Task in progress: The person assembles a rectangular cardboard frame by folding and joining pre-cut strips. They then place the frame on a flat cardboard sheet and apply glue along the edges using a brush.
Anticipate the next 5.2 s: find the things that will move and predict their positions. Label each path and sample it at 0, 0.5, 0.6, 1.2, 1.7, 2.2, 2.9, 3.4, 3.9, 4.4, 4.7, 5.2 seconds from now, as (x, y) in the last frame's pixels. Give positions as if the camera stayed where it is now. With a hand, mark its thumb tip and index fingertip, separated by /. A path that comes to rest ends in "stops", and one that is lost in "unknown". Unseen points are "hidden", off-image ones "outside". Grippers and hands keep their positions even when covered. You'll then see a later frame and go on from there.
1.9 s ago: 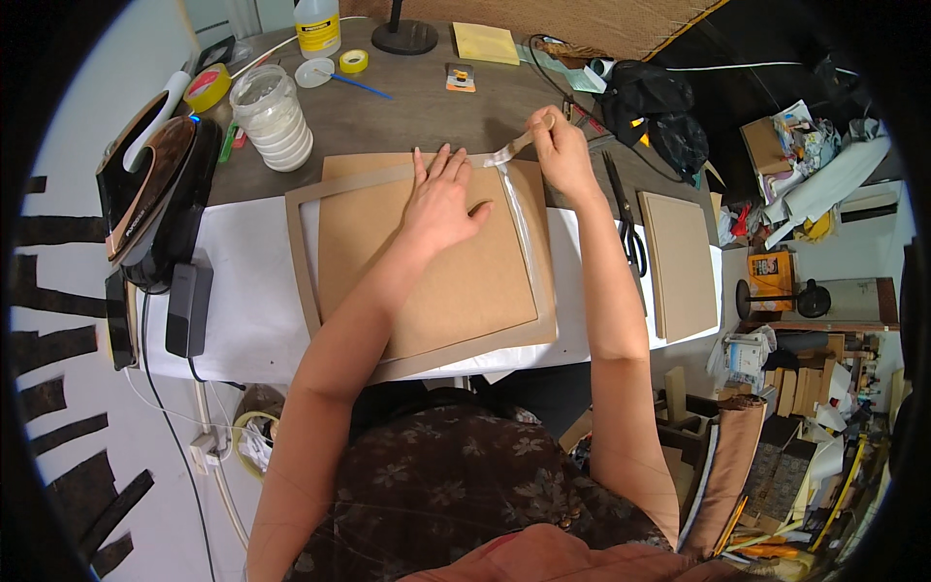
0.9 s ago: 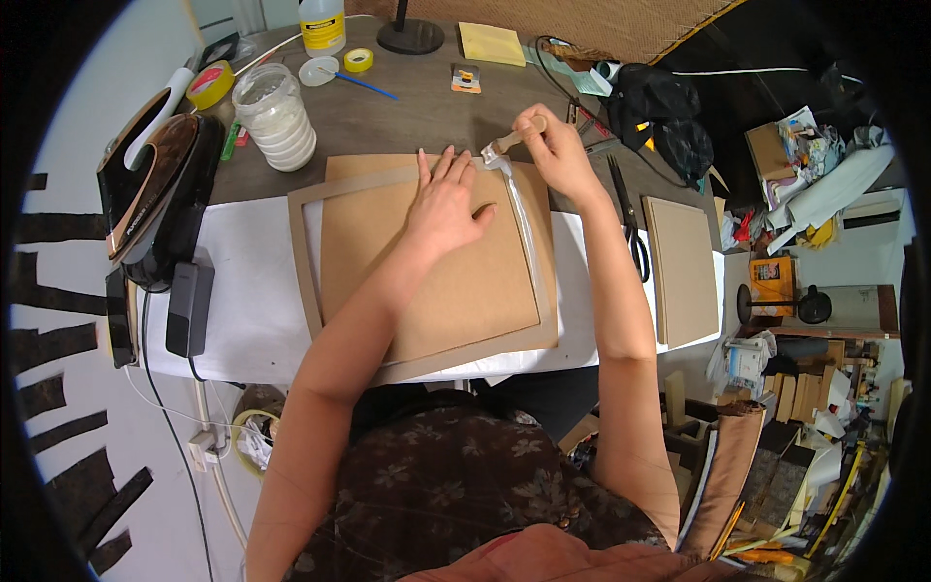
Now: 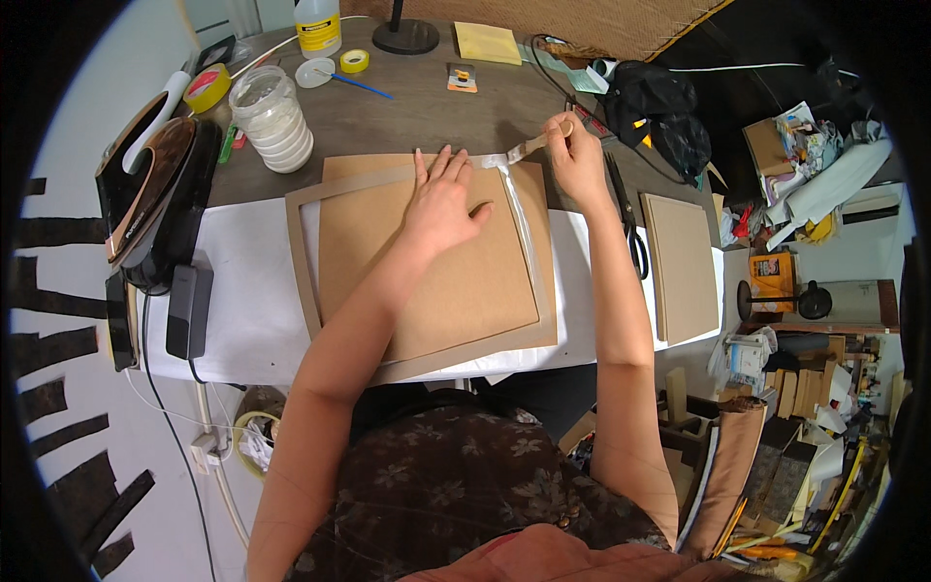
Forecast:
wooden-handled glue brush: (534, 144) (538, 154) (530, 155) (545, 180) (547, 223) (530, 181) (564, 302) (554, 287) (565, 314) (559, 289) (574, 349) (559, 342)
right hand: (548, 122)/(549, 131) (551, 132)/(554, 138) (550, 135)/(551, 142) (551, 153)/(557, 164) (553, 195)/(564, 208) (538, 166)/(550, 181) (569, 278)/(579, 293) (565, 281)/(575, 298) (580, 323)/(585, 336) (570, 296)/(576, 307) (587, 336)/(592, 356) (578, 340)/(582, 358)

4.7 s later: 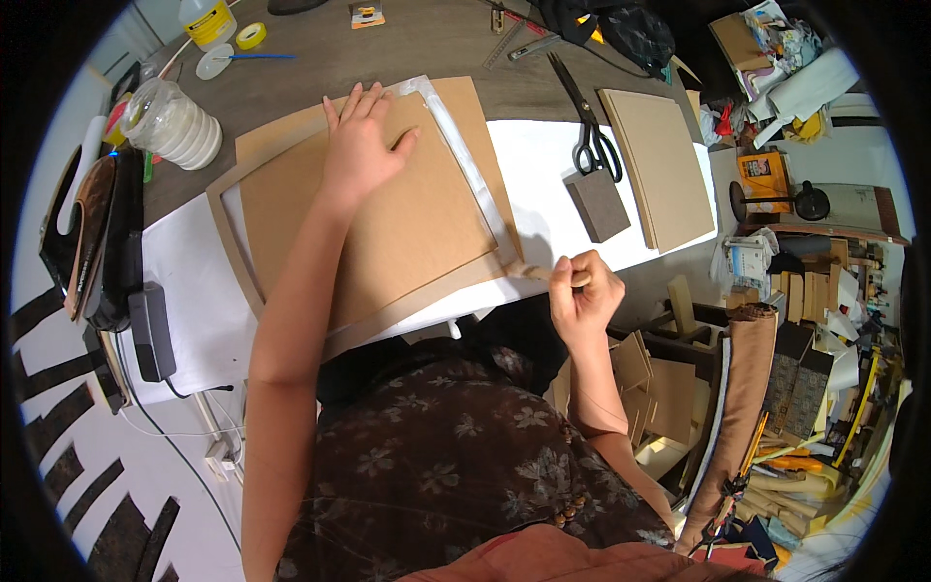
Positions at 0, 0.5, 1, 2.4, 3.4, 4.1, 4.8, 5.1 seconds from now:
wooden-handled glue brush: (544, 274) (526, 267) (528, 265) (510, 274) (506, 278) (529, 290) (485, 315) (508, 297)
right hand: (556, 255)/(567, 278) (548, 261)/(558, 282) (544, 263)/(547, 266) (545, 252)/(545, 255) (535, 261)/(538, 263) (526, 306)/(540, 292) (486, 345)/(494, 322) (505, 328)/(516, 303)

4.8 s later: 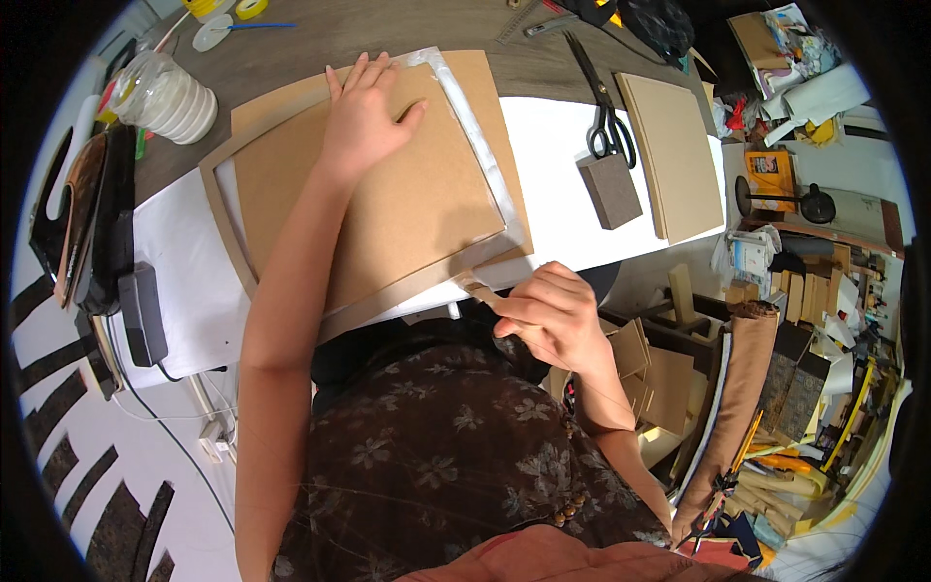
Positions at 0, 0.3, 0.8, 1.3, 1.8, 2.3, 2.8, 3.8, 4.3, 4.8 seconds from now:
wooden-handled glue brush: (492, 300) (518, 283) (563, 232) (577, 121) (505, 45) (500, 32) hidden (161, 34) (142, 19) (287, 56)
rectangular cardboard frame: (359, 186) (359, 186) (361, 188) (371, 201) (375, 201) (373, 208) (358, 206) stops
left hand: (419, 103)/(395, 65) (417, 103)/(394, 65) (310, 103)/(305, 86) (324, 114)/(321, 97) (335, 114)/(333, 99) (339, 112)/(336, 97) (243, 105)/(238, 110) (164, 129)/(165, 141) (184, 122)/(184, 134) (253, 131)/(243, 136)
right hand: (491, 331)/(501, 307) (513, 316)/(526, 290) (597, 248)/(592, 234) (612, 124)/(593, 124) (506, 24)/(509, 34) (514, 10)/(518, 19) unknown

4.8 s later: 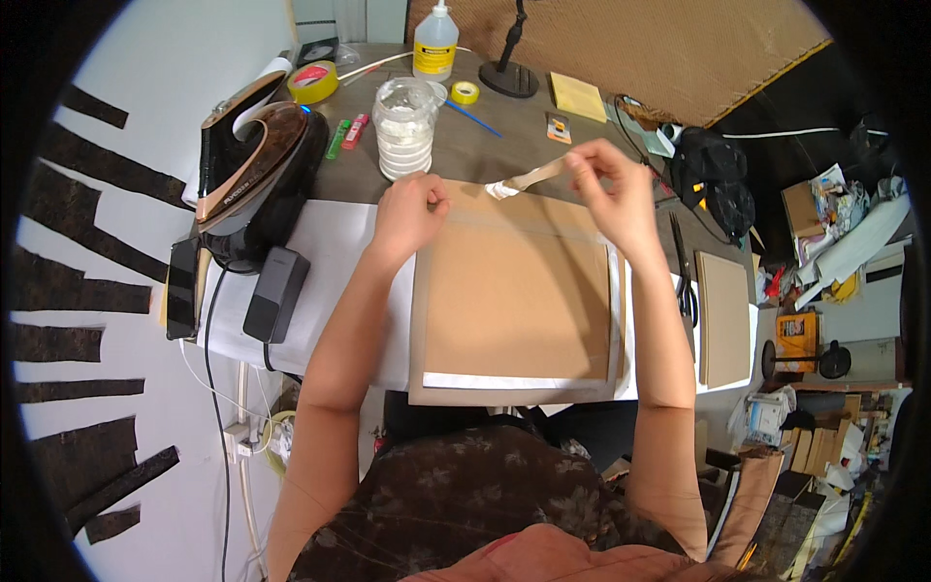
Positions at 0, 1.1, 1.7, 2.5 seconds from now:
wooden-handled glue brush: (535, 176) (486, 198) (577, 218) (474, 192)
left hand: (445, 204)/(436, 203) (432, 227)/(424, 206) (431, 227)/(422, 208) (442, 228)/(432, 204)
right hand: (571, 156)/(570, 160) (488, 191)/(494, 192) (584, 209)/(587, 212) (484, 193)/(488, 190)

